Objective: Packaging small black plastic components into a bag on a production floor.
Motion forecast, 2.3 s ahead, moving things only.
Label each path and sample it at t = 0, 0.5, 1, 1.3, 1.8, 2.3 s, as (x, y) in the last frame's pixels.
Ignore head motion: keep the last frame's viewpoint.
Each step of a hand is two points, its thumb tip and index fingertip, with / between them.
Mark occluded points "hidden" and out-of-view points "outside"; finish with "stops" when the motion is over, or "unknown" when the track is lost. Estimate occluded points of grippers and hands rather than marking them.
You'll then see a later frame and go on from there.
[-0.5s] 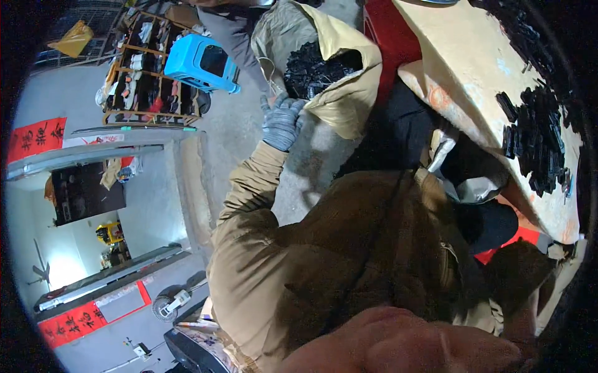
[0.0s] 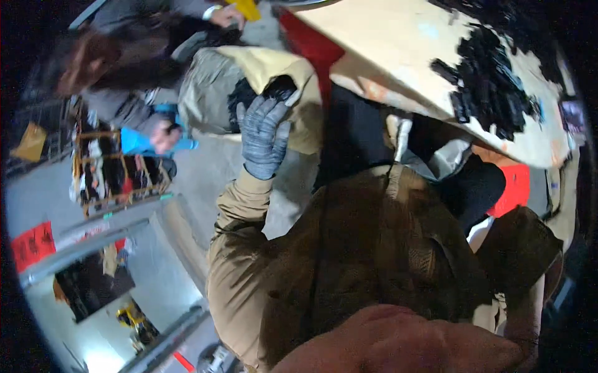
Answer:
woven sack of black plastic parts: (254, 95) (254, 95) (269, 93) (244, 122) (264, 116) (246, 119)
left hand: (287, 124)/(284, 108) (361, 147)/(366, 138) (249, 110)/(243, 101) (252, 129)/(233, 129) (248, 133)/(237, 133) (240, 124)/(233, 126)
right hand: (536, 258)/(544, 235) (562, 185)/(562, 163) (529, 143)/(530, 135) (527, 135)/(528, 125) (535, 133)/(533, 120) (519, 136)/(520, 126)

